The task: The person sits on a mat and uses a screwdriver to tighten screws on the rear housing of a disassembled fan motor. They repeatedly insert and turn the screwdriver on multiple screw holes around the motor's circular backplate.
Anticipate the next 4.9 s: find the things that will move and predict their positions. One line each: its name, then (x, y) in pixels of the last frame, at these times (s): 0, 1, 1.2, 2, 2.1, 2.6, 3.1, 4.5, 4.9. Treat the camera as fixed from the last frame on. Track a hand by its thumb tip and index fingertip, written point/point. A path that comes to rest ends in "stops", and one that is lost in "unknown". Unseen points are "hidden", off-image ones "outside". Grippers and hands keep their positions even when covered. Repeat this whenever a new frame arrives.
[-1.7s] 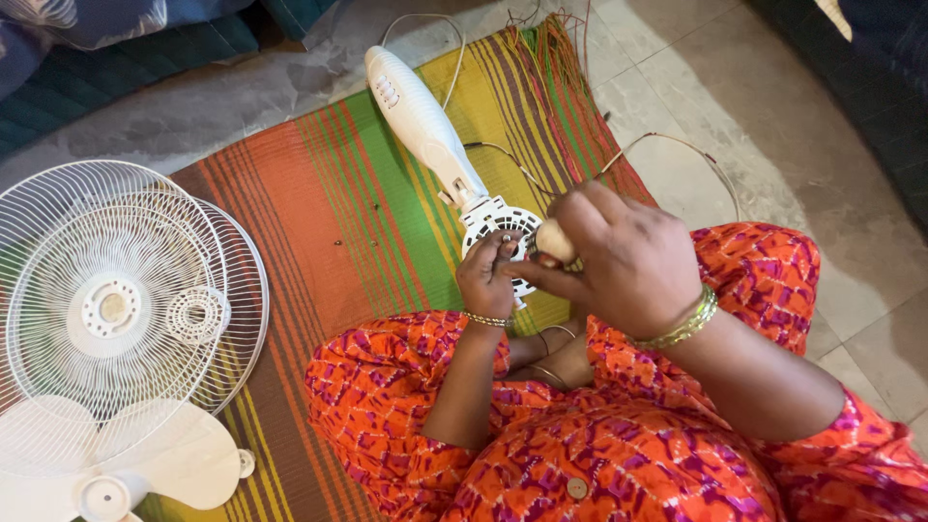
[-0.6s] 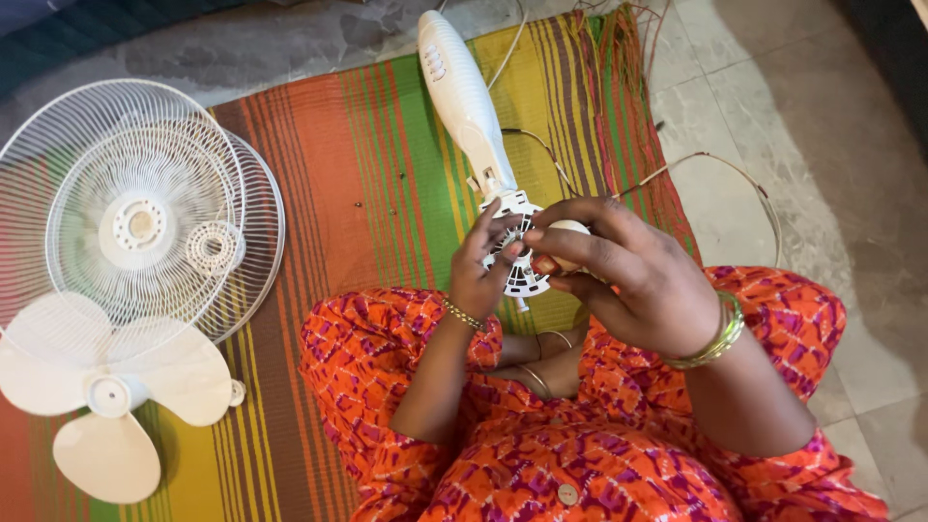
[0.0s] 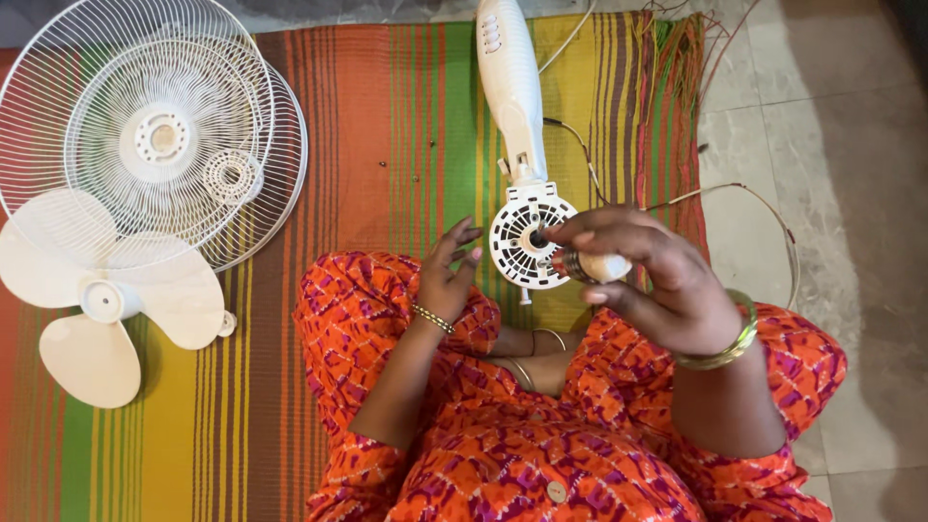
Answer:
screwdriver with flag-pattern handle: (577, 264) (586, 245) (572, 231) (581, 226) (575, 244) (579, 217) (577, 258) (566, 228) (556, 251)
left hand: (479, 251)/(469, 218) (469, 239)/(464, 212) (478, 248)/(474, 217) (539, 246)/(583, 226) (530, 249)/(583, 241) (533, 226)/(565, 224) (581, 254)/(592, 220) (546, 213)/(566, 220) (511, 231)/(546, 205)
right hand: (575, 298)/(572, 244) (556, 251)/(623, 202) (578, 256)/(629, 145) (589, 241)/(609, 195) (579, 278)/(560, 231) (532, 222)/(584, 189) (562, 304)/(547, 283) (544, 263)/(565, 217) (556, 308)/(546, 243)

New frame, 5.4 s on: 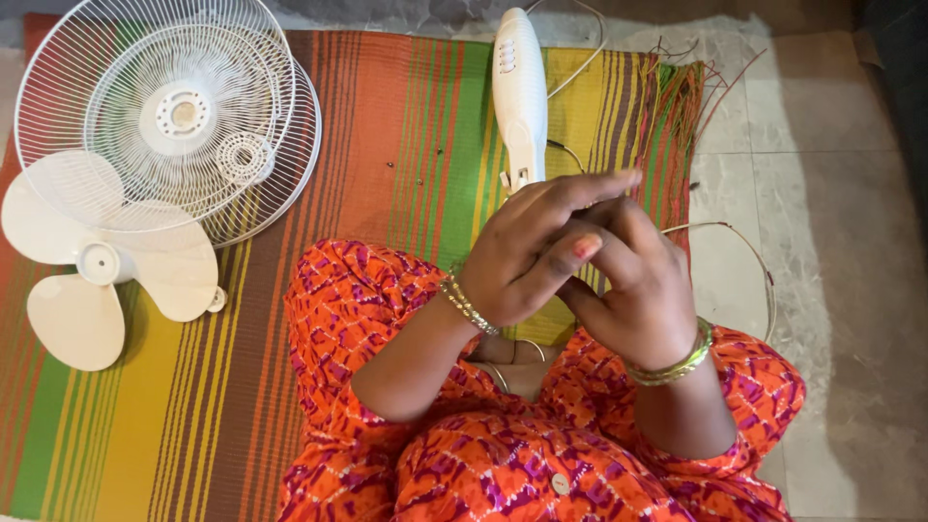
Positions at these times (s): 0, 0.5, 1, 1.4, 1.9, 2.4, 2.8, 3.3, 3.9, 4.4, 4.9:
screwdriver with flag-pattern handle: (558, 240) (562, 248) (611, 240) (646, 234) (630, 222) (621, 210) (595, 186) stops
small metal screw: (420, 183) (420, 183) (420, 183) (420, 183) (420, 183) (420, 183) (420, 183) (420, 183) (420, 183) (420, 183) (454, 195)
left hand: (581, 245)/(612, 176) (554, 227)/(541, 129) (659, 272)/(671, 144) (536, 180)/(549, 134) (505, 220)/(540, 213) (552, 261)/(557, 234) (534, 254)/(545, 252) (540, 261)/(543, 261) (545, 263)/(549, 267) (542, 257)/(544, 243) (414, 222)/(414, 212)
right hand: (558, 270)/(562, 234) (552, 281)/(553, 221) (527, 313)/(533, 234) (649, 217)/(699, 185) (632, 222)/(637, 195) (603, 247)/(598, 223) (570, 236)/(550, 229) (567, 238)/(539, 231) (565, 242)/(539, 237) (565, 243)/(539, 240) (561, 251)/(560, 251)

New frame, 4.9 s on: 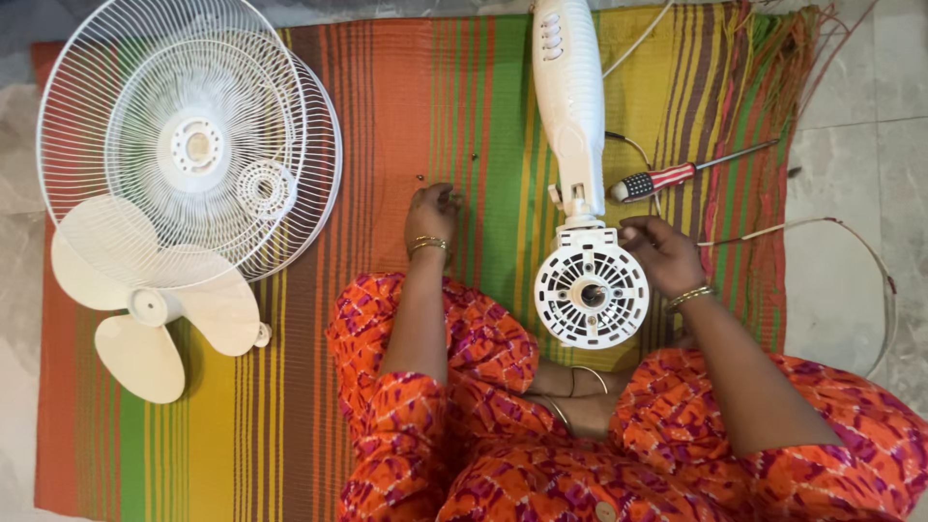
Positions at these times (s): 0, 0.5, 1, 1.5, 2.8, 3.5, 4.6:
screwdriver with flag-pattern handle: (682, 173) (682, 173) (682, 173) (682, 173) (682, 173) (687, 154) (704, 278)
small metal screw: (500, 220) (555, 259) (631, 314) (624, 309) (618, 312) (612, 276) hidden
left hand: (450, 201)/(448, 188) (485, 200)/(478, 188) (626, 330)/(617, 308) (493, 216)/(479, 191) (522, 225)/(514, 206) (525, 221)/(529, 205) (560, 260)/(572, 248)
right hand: (628, 235)/(626, 228) (662, 228)/(661, 218) (632, 337)/(645, 313) (635, 320)/(630, 305) (638, 320)/(629, 313) (647, 199)/(642, 152) (703, 280)/(871, 200)

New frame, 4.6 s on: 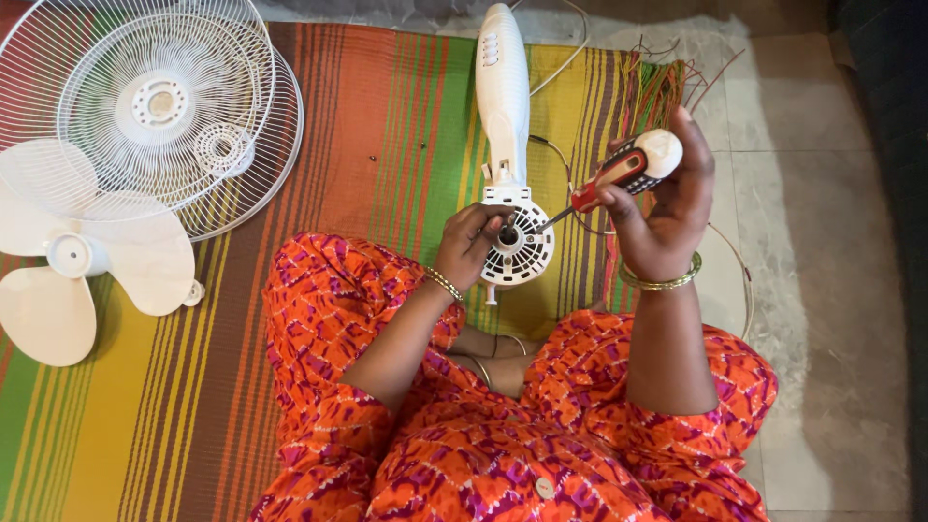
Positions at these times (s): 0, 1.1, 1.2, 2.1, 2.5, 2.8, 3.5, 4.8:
screwdriver with flag-pattern handle: (597, 190) (588, 189) (580, 185) (568, 193) (577, 201) (584, 210) (591, 217) (580, 211)
left hand: (498, 218)/(508, 213) (499, 218)/(509, 214) (499, 218)/(509, 215) (528, 234)/(521, 193) (573, 223)/(577, 174) (591, 255)/(595, 173) (610, 254)/(624, 211) (571, 232)/(594, 200)
right hand: (596, 190)/(683, 119) (580, 180)/(649, 112) (572, 194)/(629, 126) (560, 203)/(569, 158) (619, 202)/(608, 169) (616, 215)/(620, 172) (584, 241)/(608, 203) (584, 226)/(596, 177)

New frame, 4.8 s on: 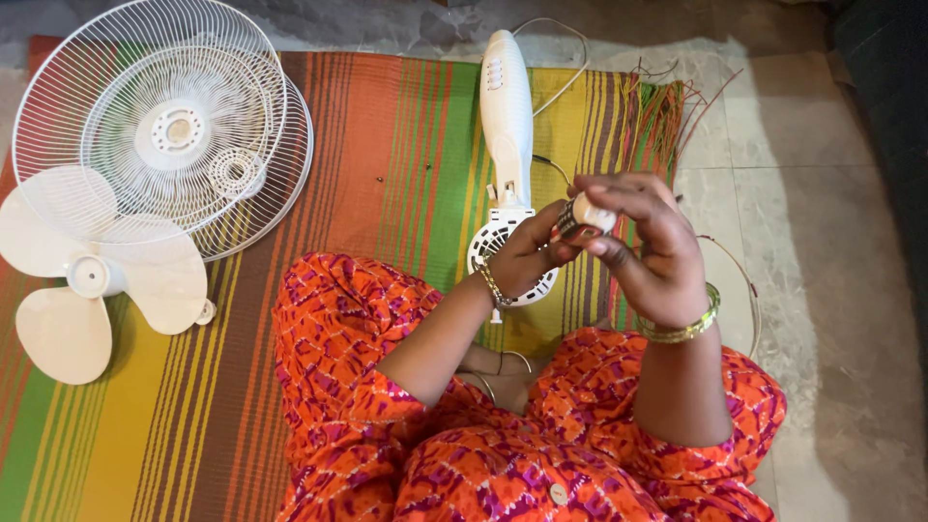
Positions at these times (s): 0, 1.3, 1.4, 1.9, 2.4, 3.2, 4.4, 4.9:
screwdriver with flag-pattern handle: (576, 225) (568, 225) (567, 224) (582, 234) (551, 238) (734, 188) (581, 199) (581, 199)
left hand: (568, 246)/(590, 217) (443, 227)/(419, 197) (429, 226)/(407, 199) (465, 264)/(455, 237) (464, 263)/(453, 240) (466, 267)/(459, 247) (487, 284)/(481, 251) (492, 292)/(485, 256)
right hand: (579, 238)/(589, 192) (553, 223)/(577, 174) (577, 246)/(587, 191) (558, 216)/(614, 188) (549, 263)/(571, 210) (832, 193)/(843, 193) (536, 247)/(507, 298) (562, 256)/(536, 305)

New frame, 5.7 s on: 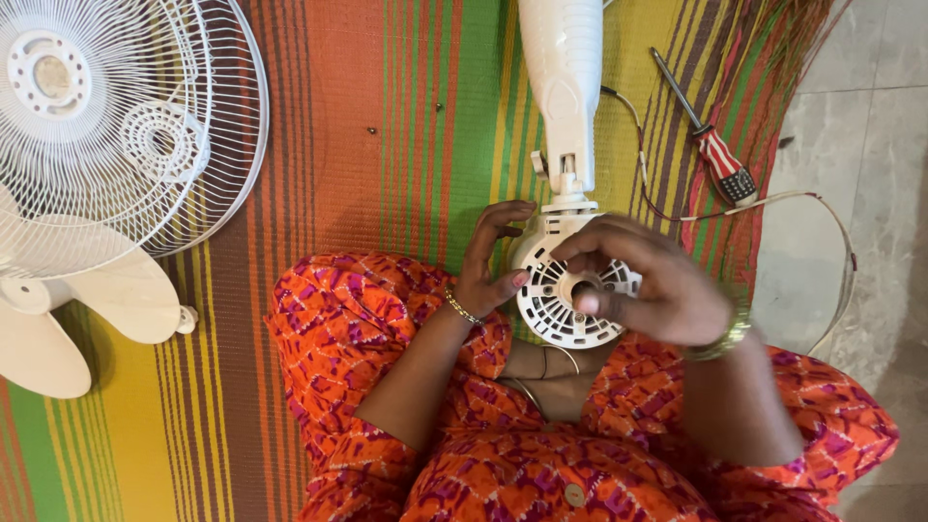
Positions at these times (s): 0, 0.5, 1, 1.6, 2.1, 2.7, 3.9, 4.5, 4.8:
white fan motor and stand body: (570, 167) (567, 170) (568, 170) (566, 171) (570, 170) (576, 166) (596, 404) outside outside
left hand: (527, 274)/(526, 213) (531, 277)/(533, 220) (534, 279)/(538, 223) (529, 286)/(540, 212) (523, 294)/(537, 221) (528, 301)/(537, 233) (515, 261)/(523, 210) (329, 166)/(311, 145) (327, 149)/(305, 132)
right hand: (586, 299)/(561, 268) (592, 304)/(582, 290) (577, 307)/(595, 299) (574, 313)/(593, 299) (570, 314)/(589, 303) (575, 329)/(592, 323) (564, 295)/(586, 290) outside (799, 248)/(787, 266)

